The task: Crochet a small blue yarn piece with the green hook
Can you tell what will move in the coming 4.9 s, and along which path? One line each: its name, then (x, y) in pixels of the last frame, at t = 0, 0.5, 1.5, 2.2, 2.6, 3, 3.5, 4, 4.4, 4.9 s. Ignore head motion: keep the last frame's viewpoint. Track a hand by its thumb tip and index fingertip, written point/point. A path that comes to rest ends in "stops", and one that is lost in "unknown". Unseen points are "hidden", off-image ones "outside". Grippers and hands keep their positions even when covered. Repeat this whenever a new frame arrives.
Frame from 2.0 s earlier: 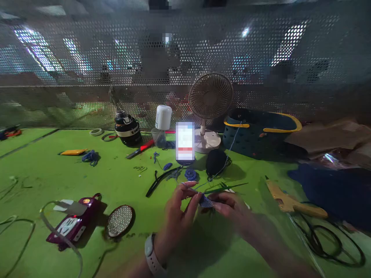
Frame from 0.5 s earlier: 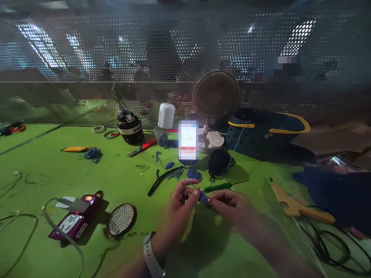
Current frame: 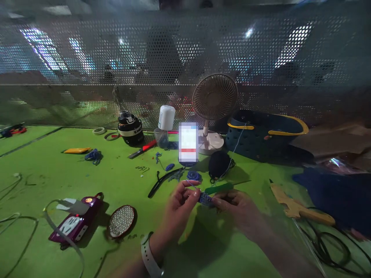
right hand: (212, 199)/(211, 200) (212, 198)/(211, 195) (211, 206)/(210, 206) (214, 206)/(210, 204) (217, 207)/(212, 204) (213, 201)/(211, 202) (214, 207)/(210, 209) (214, 205)/(210, 207) (219, 202)/(211, 206) (223, 230)/(213, 210)

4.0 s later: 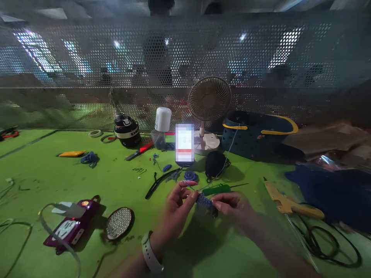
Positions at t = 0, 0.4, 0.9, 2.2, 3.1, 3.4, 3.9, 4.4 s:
green-handled crochet hook: (217, 190) (217, 190) (217, 190) (228, 199) (224, 197) (226, 200) (229, 204) (229, 203)
left hand: (198, 192)/(196, 185) (199, 194)/(196, 187) (198, 192)/(195, 185) (207, 206)/(199, 182) (207, 204)/(200, 180) (203, 199)/(200, 179) (197, 194)/(200, 181) (203, 203)/(200, 181)
right hand: (210, 204)/(206, 205) (214, 200)/(206, 205) (218, 226)/(208, 208) (211, 195)/(210, 192) (218, 204)/(208, 200) (219, 204)/(213, 202) (221, 204)/(213, 198) (219, 202)/(215, 198)

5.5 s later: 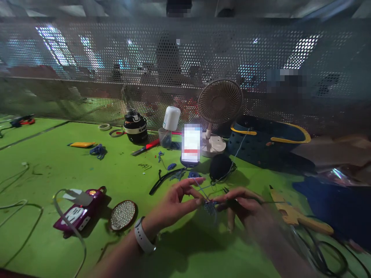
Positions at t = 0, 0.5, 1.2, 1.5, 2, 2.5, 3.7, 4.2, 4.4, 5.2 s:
small blue crochet piece: (211, 207) (208, 205) (202, 198) (203, 203) (204, 203) (205, 198) (201, 201) (204, 202) (206, 198) (200, 206)
green-handled crochet hook: (238, 202) (242, 207) (221, 212) (216, 211) (235, 204) (229, 199) (234, 207) (236, 197) (226, 197) (239, 205)
left hand: (204, 202)/(204, 181) (201, 202)/(205, 193) (202, 199)/(200, 180) (204, 203)/(199, 176) (200, 201)/(200, 177) (207, 199)/(203, 179) (202, 199)/(200, 175) (205, 202)/(203, 178) (207, 198)/(197, 172) (200, 207)/(206, 185)
right hand: (237, 198)/(230, 199) (230, 199)/(220, 203) (215, 213)/(201, 201) (220, 216)/(203, 210) (229, 199)/(225, 194) (220, 194)/(219, 193) (229, 206)/(220, 202) (232, 192)/(230, 188) (223, 191)/(219, 190) (235, 202)/(233, 191)

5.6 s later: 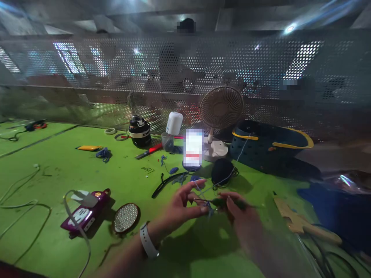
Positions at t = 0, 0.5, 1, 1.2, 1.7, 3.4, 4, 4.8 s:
green-handled crochet hook: (227, 203) (236, 215) (239, 211) (243, 213) (247, 214) hidden (235, 215) (232, 214)
left hand: (210, 211)/(206, 182) (209, 208)/(203, 179) (206, 205)/(202, 178) (205, 203)/(200, 176) (204, 203)/(201, 175) (203, 204)/(204, 181) (210, 205)/(207, 185) (207, 202)/(204, 184)
right hand: (226, 197)/(221, 195) (220, 209)/(215, 204) (226, 210)/(221, 203) stops

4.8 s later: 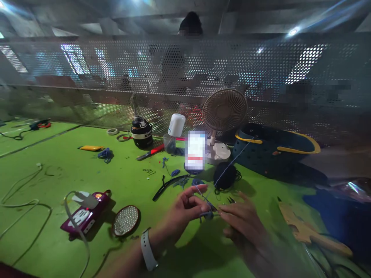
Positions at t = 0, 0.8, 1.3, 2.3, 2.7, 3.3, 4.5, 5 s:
small blue crochet piece: (208, 213) (200, 216) (215, 218) (217, 213) (212, 211) (211, 209) stops
green-handled crochet hook: (237, 222) (240, 218) (240, 229) (246, 225) (244, 225) (244, 223) (239, 221) (246, 221)
left hand: (210, 208)/(207, 188) (204, 211)/(211, 194) (218, 223)/(211, 187) (210, 205)/(210, 192) (213, 210)/(209, 189) (211, 207)/(207, 188) (210, 207)/(204, 183) (209, 210)/(204, 184)
right hand: (223, 228)/(218, 214) (244, 218)/(234, 213) (226, 228)/(218, 213) (231, 218)/(221, 209) (229, 218)/(220, 210) (232, 220)/(222, 210) (230, 223)/(223, 210) (233, 213)/(224, 214)

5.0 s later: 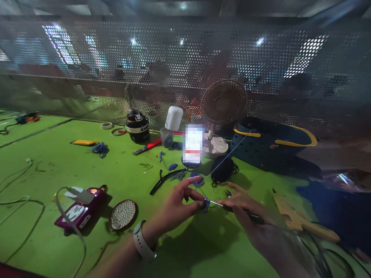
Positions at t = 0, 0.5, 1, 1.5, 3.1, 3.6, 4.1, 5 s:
small blue crochet piece: (206, 204) (206, 204) (206, 203) (204, 203) (200, 204) (203, 206) (202, 210) (198, 213)
green-handled crochet hook: (243, 214) (244, 211) (243, 212) (233, 228) (240, 215) (231, 201) (230, 204) (236, 203)
left hand: (207, 204)/(201, 178) (205, 202)/(200, 177) (206, 202)/(201, 177) (201, 201)/(204, 195) (200, 205)/(201, 180) (208, 202)/(204, 179) (208, 207)/(206, 182) (201, 210)/(209, 189)
right hand: (231, 205)/(222, 207) (231, 203)/(222, 203) (230, 202)/(222, 203) (220, 215)/(210, 211) (233, 214)/(219, 210) (229, 194)/(214, 194) (221, 210)/(215, 197) (234, 195)/(226, 199)

